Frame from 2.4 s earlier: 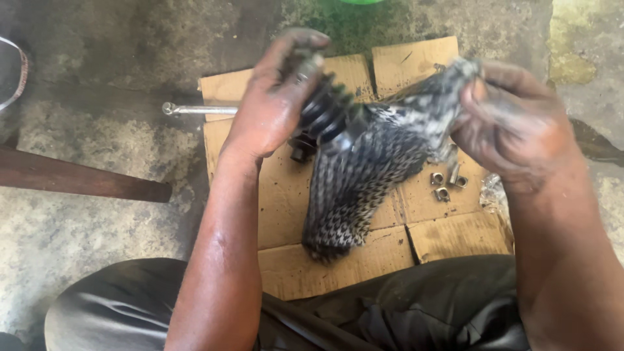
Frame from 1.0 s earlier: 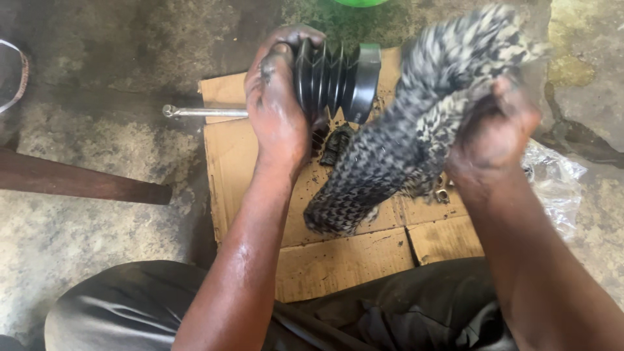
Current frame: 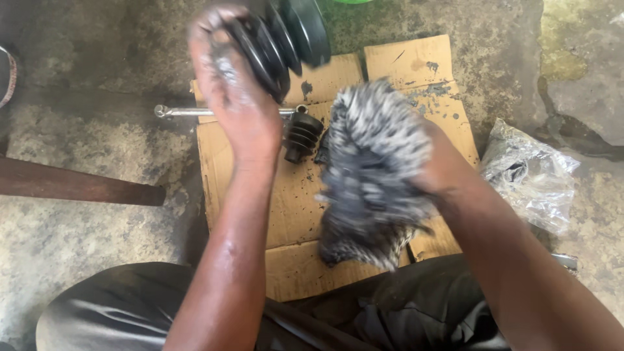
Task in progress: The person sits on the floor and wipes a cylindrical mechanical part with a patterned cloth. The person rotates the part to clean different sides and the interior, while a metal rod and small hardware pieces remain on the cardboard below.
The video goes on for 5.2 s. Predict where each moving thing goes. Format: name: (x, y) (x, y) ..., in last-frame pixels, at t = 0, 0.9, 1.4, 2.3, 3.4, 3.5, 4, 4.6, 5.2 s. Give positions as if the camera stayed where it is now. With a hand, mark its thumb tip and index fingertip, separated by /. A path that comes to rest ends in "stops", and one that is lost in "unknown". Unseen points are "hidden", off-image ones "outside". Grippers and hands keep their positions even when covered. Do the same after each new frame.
large black ribbed rubber boot: (273, 44) (455, 71) (493, 71) (402, 112) (416, 90) (429, 76) (428, 84) (418, 73) (398, 83)
black and white houndstooth cloth: (372, 174) (330, 197) (351, 167) (363, 157) (337, 125) (332, 121) (370, 139) (353, 159) (338, 162)
left hand: (227, 41)/(249, 25) (377, 238)/(377, 241) (364, 143)/(352, 140) (395, 126)/(379, 64) (307, 48)/(343, 65) (284, 23)/(314, 22) (381, 98)/(386, 74) (377, 92)/(387, 81) (353, 90)/(361, 76)
right hand: (379, 149)/(380, 133) (455, 89)/(455, 38) (519, 91)/(499, 87) (420, 74)/(381, 96) (377, 137)/(436, 63) (405, 125)/(454, 46) (437, 112)/(427, 60) (380, 105)/(449, 47) (375, 104)/(421, 80)

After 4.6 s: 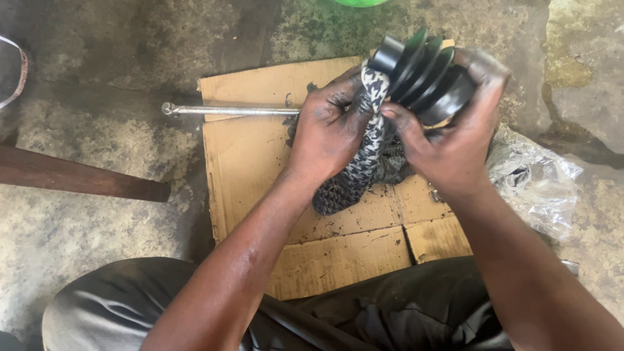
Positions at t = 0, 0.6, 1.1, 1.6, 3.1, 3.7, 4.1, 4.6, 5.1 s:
large black ribbed rubber boot: (423, 78) (404, 87) (397, 95) (401, 99) (355, 82) (309, 58) (372, 107) (374, 122) (359, 107)
black and white houndstooth cloth: (357, 161) (342, 163) (342, 164) (335, 158) (339, 168) (364, 140) (380, 158) (372, 173) (365, 173)
left hand: (382, 96)/(392, 85) (358, 93)/(367, 79) (356, 111)/(373, 70) (351, 100)/(352, 98) (342, 88)/(351, 55) (267, 50)/(308, 19) (360, 91)/(374, 44) (371, 94)/(388, 68) (344, 71)/(376, 56)
right hand: (385, 108)/(454, 53) (381, 107)/(426, 85) (424, 69)/(395, 77) (382, 132)/(414, 107) (360, 165)/(418, 64) (405, 98)/(396, 91) (440, 75)/(429, 75) (399, 100)/(408, 95) (407, 95)/(407, 100)

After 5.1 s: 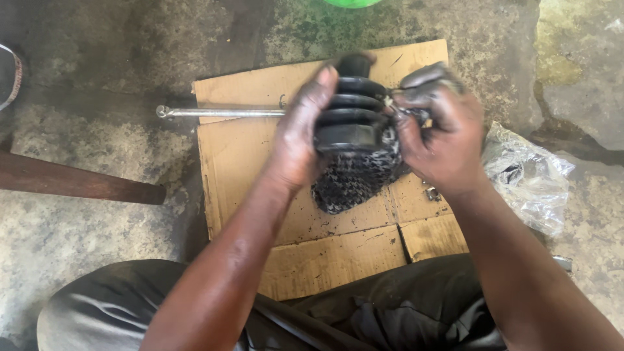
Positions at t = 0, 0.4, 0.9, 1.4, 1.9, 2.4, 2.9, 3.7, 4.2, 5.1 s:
large black ribbed rubber boot: (349, 109) (341, 104) (327, 106) (335, 107) (342, 108) (328, 105) (344, 109) (332, 95) (340, 93) (333, 89)
black and white houndstooth cloth: (358, 174) (343, 171) (343, 167) (343, 168) (344, 168) (344, 166) (350, 170) (343, 167) (336, 176) (344, 163)
left hand: (332, 74)/(366, 59) (322, 72)/(351, 49) (310, 72)/(335, 67) (321, 67)/(340, 70) (333, 69)/(332, 65) (304, 67)/(333, 72) (323, 77)/(346, 78) (313, 59)/(335, 50) (350, 74)/(351, 48) (293, 47)/(323, 29)
right hand: (397, 97)/(397, 101) (369, 115)/(356, 106) (369, 114)/(351, 106) (362, 124)/(354, 114) (358, 113)/(361, 108) (364, 113)/(354, 110) (370, 108)/(353, 107) (362, 110)/(358, 112) (355, 141)/(338, 133) (355, 133)/(363, 127)

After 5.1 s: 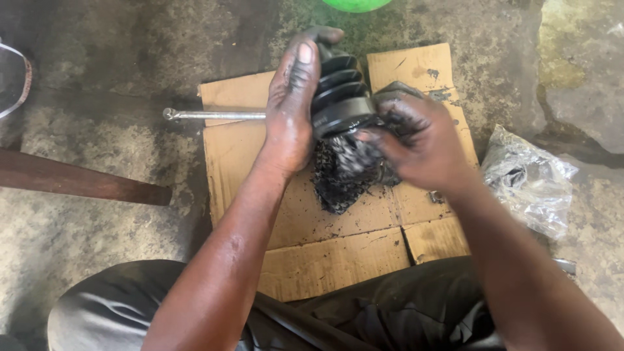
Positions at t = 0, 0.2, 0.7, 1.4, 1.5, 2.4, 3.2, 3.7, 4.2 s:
large black ribbed rubber boot: (339, 92) (335, 94) (357, 111) (353, 116) (366, 122) (354, 117) (358, 113) (363, 117) (348, 110)
black and white houndstooth cloth: (349, 164) (375, 151) (357, 172) (363, 170) (358, 182) (362, 176) (350, 179) (353, 185) (344, 181)
left hand: (301, 50)/(330, 33) (310, 50)/(338, 42) (350, 72)/(363, 67) (343, 76)/(358, 72) (349, 79)/(368, 73) (325, 78)/(352, 79) (355, 83)/(362, 68) (330, 80)/(360, 76) (343, 80)/(355, 69)
right hand: (361, 135)/(368, 128) (413, 96)/(415, 92) (379, 107)/(379, 110) (386, 103)/(382, 114) (384, 102)/(373, 103) (392, 100)/(380, 108) (374, 119)/(373, 118) (377, 112)/(360, 108) (359, 137)/(366, 138)

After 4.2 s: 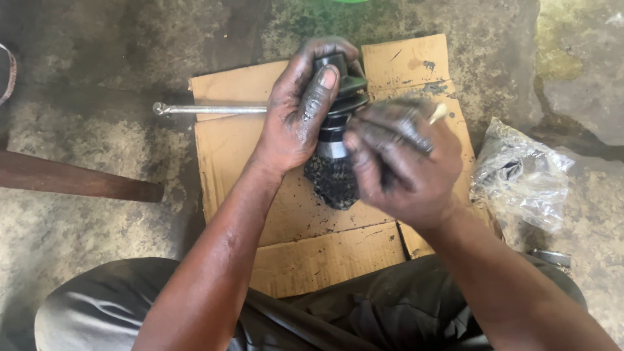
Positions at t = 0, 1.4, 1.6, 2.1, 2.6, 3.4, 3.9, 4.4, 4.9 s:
large black ribbed rubber boot: (338, 102) (333, 61) (319, 77) (370, 123) (323, 78) (332, 90) (317, 87) (299, 75) (303, 85)
black and white houndstooth cloth: (333, 175) (377, 126) (346, 154) (376, 178) (363, 147) (364, 143) (343, 173) (363, 170) (341, 158)
left hand: (332, 71)/(345, 60) (349, 76)/(295, 22) (354, 71)/(326, 34) (401, 130)/(385, 97) (348, 65)/(322, 42) (318, 58)/(322, 57) (335, 92)/(311, 62) (281, 64)/(283, 36) (293, 45)/(305, 52)
right hand: (349, 130)/(356, 131) (439, 66)/(441, 64) (358, 117)/(362, 84) (402, 95)/(378, 110) (385, 81)/(393, 68) (388, 84)/(366, 90) (368, 130)/(360, 121) (402, 85)/(400, 83) (354, 129)/(353, 121)

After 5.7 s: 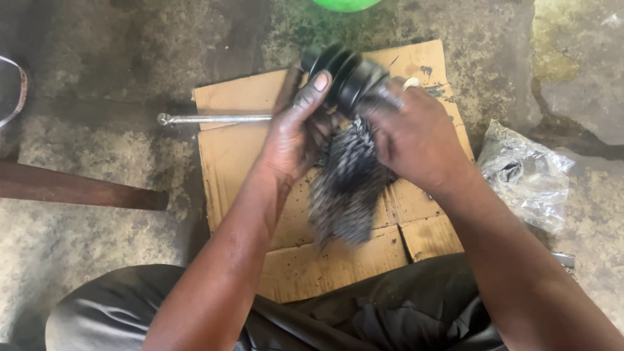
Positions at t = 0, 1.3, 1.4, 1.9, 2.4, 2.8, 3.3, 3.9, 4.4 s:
large black ribbed rubber boot: (341, 78) (240, 60) (246, 59) (264, 67) (300, 77) (308, 99) (316, 87) (351, 118) (323, 97)
black and white houndstooth cloth: (347, 180) (343, 199) (343, 199) (345, 186) (334, 159) (330, 164) (380, 157) (368, 170) (378, 115)
left hand: (321, 72)/(320, 49) (166, 36)/(232, 26) (179, 35)/(239, 26) (207, 38)/(259, 35) (299, 48)/(279, 50) (323, 80)/(301, 78) (281, 64)/(313, 65) (356, 103)/(347, 95) (289, 70)/(315, 70)
right hand: (381, 128)/(359, 110) (388, 121)/(380, 110) (370, 147)/(349, 141) (296, 237)/(293, 232) (344, 131)/(349, 108) (336, 148)/(324, 146) (436, 89)/(406, 88) (393, 79)/(386, 99) (410, 71)/(403, 65)

